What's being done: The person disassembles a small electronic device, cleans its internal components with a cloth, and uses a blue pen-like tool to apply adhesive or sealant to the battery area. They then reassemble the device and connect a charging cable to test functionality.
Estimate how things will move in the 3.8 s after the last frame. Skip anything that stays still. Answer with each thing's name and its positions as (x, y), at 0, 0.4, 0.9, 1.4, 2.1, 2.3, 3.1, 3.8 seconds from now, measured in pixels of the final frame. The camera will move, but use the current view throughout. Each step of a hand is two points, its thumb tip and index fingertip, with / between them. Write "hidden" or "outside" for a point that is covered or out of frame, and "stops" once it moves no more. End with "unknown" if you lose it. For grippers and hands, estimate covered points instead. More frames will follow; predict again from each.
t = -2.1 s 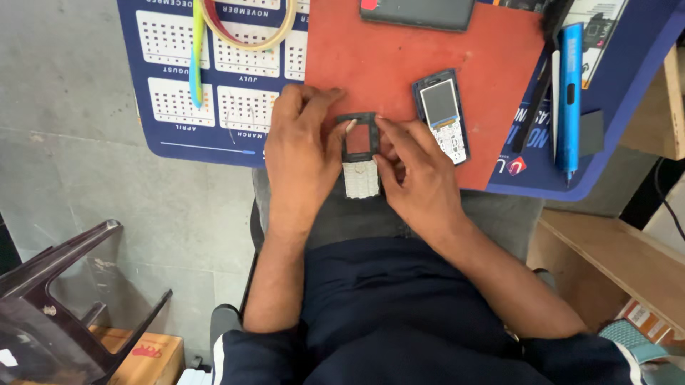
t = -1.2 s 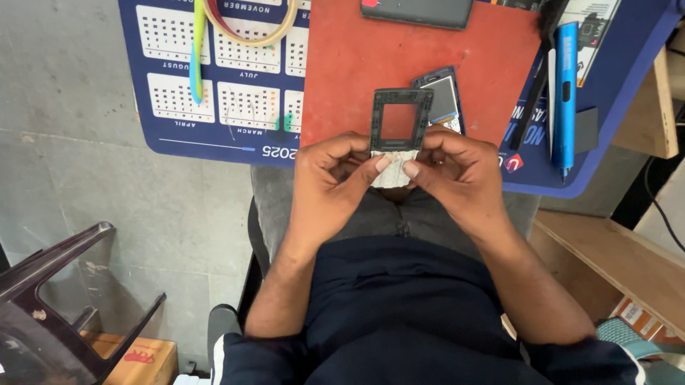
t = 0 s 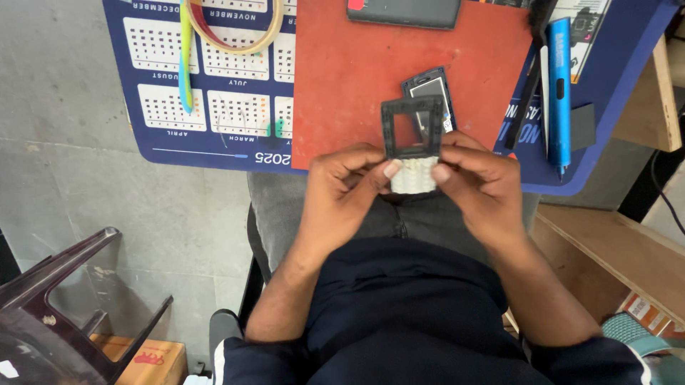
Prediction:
black phone front cover: (413, 151) (474, 188) (492, 195) (503, 175) (483, 126) (481, 127) (483, 145) (450, 168)
white-backed rubber keypad: (413, 175) (463, 211) (483, 219) (489, 191) (497, 152) (497, 151) (504, 169) (477, 176)
blue phone body with screen and circuit board: (431, 111) (431, 111) (431, 111) (431, 111) (426, 125) (427, 127) (427, 115) (427, 115)
small silver navigation button: hidden hidden hidden hidden (488, 139) (488, 139) (490, 158) hidden
left hand: (395, 166)/(402, 164) (446, 184)/(451, 173) (465, 194)/(473, 183) (401, 129)/(402, 67) (410, 141)/(408, 81) (430, 148)/(431, 94) (460, 159)/(428, 85) (441, 183)/(440, 101)
right hand: (435, 171)/(425, 152) (498, 210)/(473, 177) (503, 223)/(484, 182) (504, 191)/(523, 148) (476, 160)/(505, 116) (475, 158)/(509, 111) (485, 167)/(516, 145) (475, 199)/(489, 165)

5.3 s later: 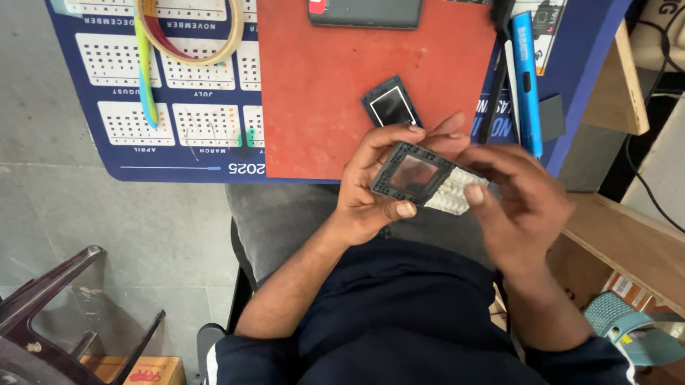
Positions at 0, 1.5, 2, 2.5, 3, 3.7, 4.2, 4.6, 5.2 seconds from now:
black phone front cover: (431, 180) (416, 190) (414, 192) (455, 143) (459, 119) (410, 141) (406, 147) stops
white-backed rubber keypad: (458, 191) (442, 202) (442, 202) (463, 169) (470, 142) (434, 149) (426, 158) (430, 160) (431, 162)
blue phone body with screen and circuit board: (398, 115) (398, 115) (398, 115) (398, 115) (404, 141) (404, 146) stops
left hand: (415, 209)/(418, 140) (397, 223)/(402, 158) (395, 225)/(398, 162) (387, 177)/(418, 71) (374, 155)/(387, 83) (377, 157)/(384, 86) (373, 170)/(387, 112) (379, 173)/(393, 115) (384, 169)/(396, 123)
right hand: (470, 181)/(474, 153) (462, 195)/(434, 175) (454, 204)/(437, 171) (502, 166)/(447, 151) (487, 151)/(462, 116) (428, 178)/(415, 145) (421, 176)/(441, 134) (426, 182)/(448, 138) (430, 170)/(443, 142)

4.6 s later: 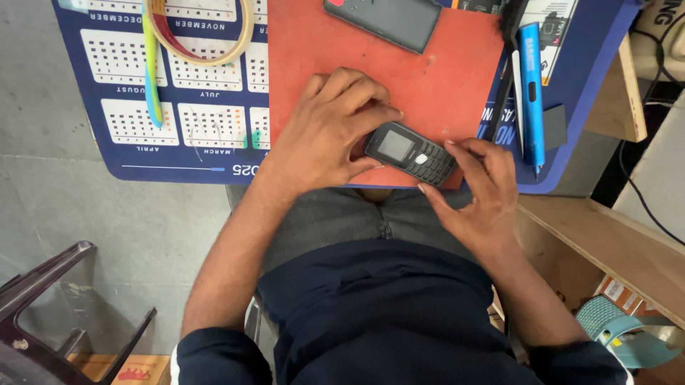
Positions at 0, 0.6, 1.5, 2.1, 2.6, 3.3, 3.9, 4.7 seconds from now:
black phone front cover: (411, 154) (411, 155) (361, 129) (380, 129) (401, 144) (405, 142) stops
small silver navigation button: (421, 159) (418, 162) (443, 152) (461, 143) (418, 150) (420, 145) (427, 140) (426, 150)
left hand: (381, 176)/(396, 119) (386, 172)/(400, 127) (373, 126)/(356, 64) (365, 117)/(397, 98) (390, 142)/(418, 97) (395, 143)/(428, 103) (403, 146)/(425, 93) (401, 142)/(435, 103)
right hand: (426, 186)/(449, 144) (430, 174)/(445, 147) (462, 158)/(464, 147) (456, 145)/(463, 138) (418, 155)/(423, 152) (420, 151)/(425, 151) (423, 147)/(430, 142) (433, 145)/(440, 136)

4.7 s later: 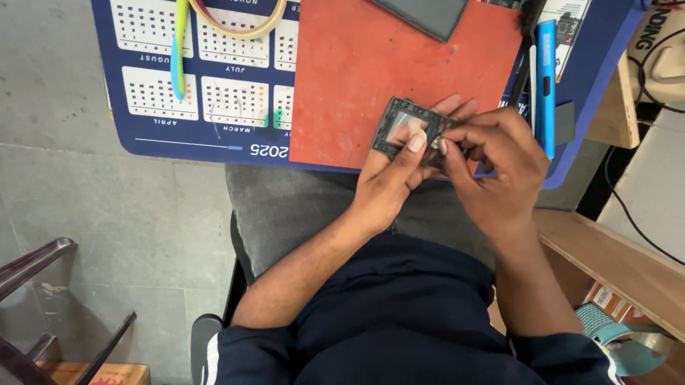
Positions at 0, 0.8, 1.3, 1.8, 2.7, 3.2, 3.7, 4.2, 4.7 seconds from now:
black phone front cover: (423, 136) (417, 132) (426, 137) (423, 138) (377, 122) (401, 131) (410, 132) (416, 138) (417, 141)
white-backed rubber keypad: hidden hidden hidden hidden (448, 146) (465, 146) (435, 145) stops
small silver navigation button: (439, 143) (433, 138) (437, 145) (434, 144) (389, 133) (410, 140) hidden hidden hidden
left hand: (417, 132)/(450, 98) (409, 127)/(441, 91) (411, 134)/(445, 115) (406, 131)/(447, 114) (306, 105)/(384, 82) (329, 118)/(407, 94) (342, 129)/(410, 95) (347, 135)/(417, 107) (351, 143)/(413, 113)
right hand: (445, 139)/(454, 129) (452, 144)/(454, 122) (444, 149)/(451, 121) (441, 147)/(448, 124) (433, 165)/(455, 125) (482, 154)/(489, 129) (425, 162)/(423, 150) (421, 163)/(427, 141) (416, 177)/(424, 166)

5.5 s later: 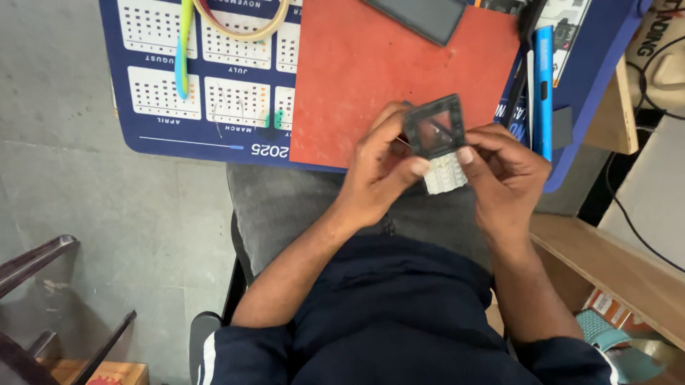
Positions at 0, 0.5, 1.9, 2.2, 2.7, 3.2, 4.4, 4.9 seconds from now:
black phone front cover: (440, 148) (443, 142) (455, 127) (497, 120) (462, 122) (444, 134) (423, 158) (429, 156)
white-backed rubber keypad: (445, 174) (440, 167) (450, 156) (487, 146) (479, 138) (460, 149) (443, 168) (446, 168)
blue phone body with screen and circuit board: (437, 133) (437, 133) (437, 133) (437, 133) (435, 153) (439, 154) (429, 164) (433, 161)
left hand: (430, 158)/(439, 123) (434, 152)/(432, 142) (437, 179)/(437, 114) (400, 169)/(415, 96) (397, 166)/(409, 100) (401, 166)/(406, 86) (393, 176)/(400, 130) (404, 167)/(419, 120)
right hand: (460, 149)/(461, 140) (461, 145)/(467, 131) (446, 171)/(464, 119) (487, 157)/(513, 112) (485, 145)/(494, 123) (471, 158)/(476, 142) (432, 190)/(434, 169) (439, 186)/(454, 148)

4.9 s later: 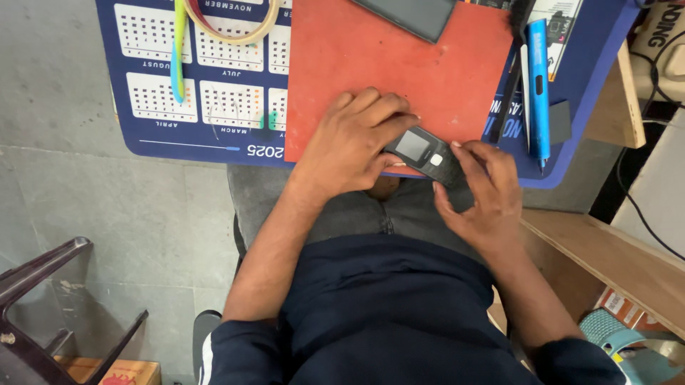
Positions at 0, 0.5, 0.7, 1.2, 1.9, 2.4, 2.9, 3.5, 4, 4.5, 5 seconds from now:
black phone front cover: (427, 154) (427, 152) (430, 165) (424, 171) (418, 160) (415, 154) (419, 159) (406, 161) (404, 154) (406, 160) (422, 150)
blue phone body with screen and circuit board: (425, 158) (425, 158) (432, 162) (426, 167) (420, 155) (419, 151) (425, 165) (414, 169) (410, 161) (413, 171) (427, 157)
left hand: (402, 165)/(416, 118) (396, 165)/(411, 124) (394, 146)/(408, 131) (427, 177)/(421, 156) (400, 166)/(396, 152) (399, 159)/(378, 145) (396, 160)/(396, 147) (410, 168)/(410, 147) (400, 162)/(401, 150) (400, 166)/(377, 159) (405, 153)/(412, 143)
right hand: (439, 184)/(453, 145) (427, 178)/(448, 137) (430, 173)/(437, 145) (440, 164)/(436, 144) (434, 161)/(438, 147) (446, 153)/(446, 139) (446, 163)/(457, 143) (422, 182)/(447, 143) (425, 156)/(426, 145) (430, 166)/(439, 154) (431, 154)/(430, 141)

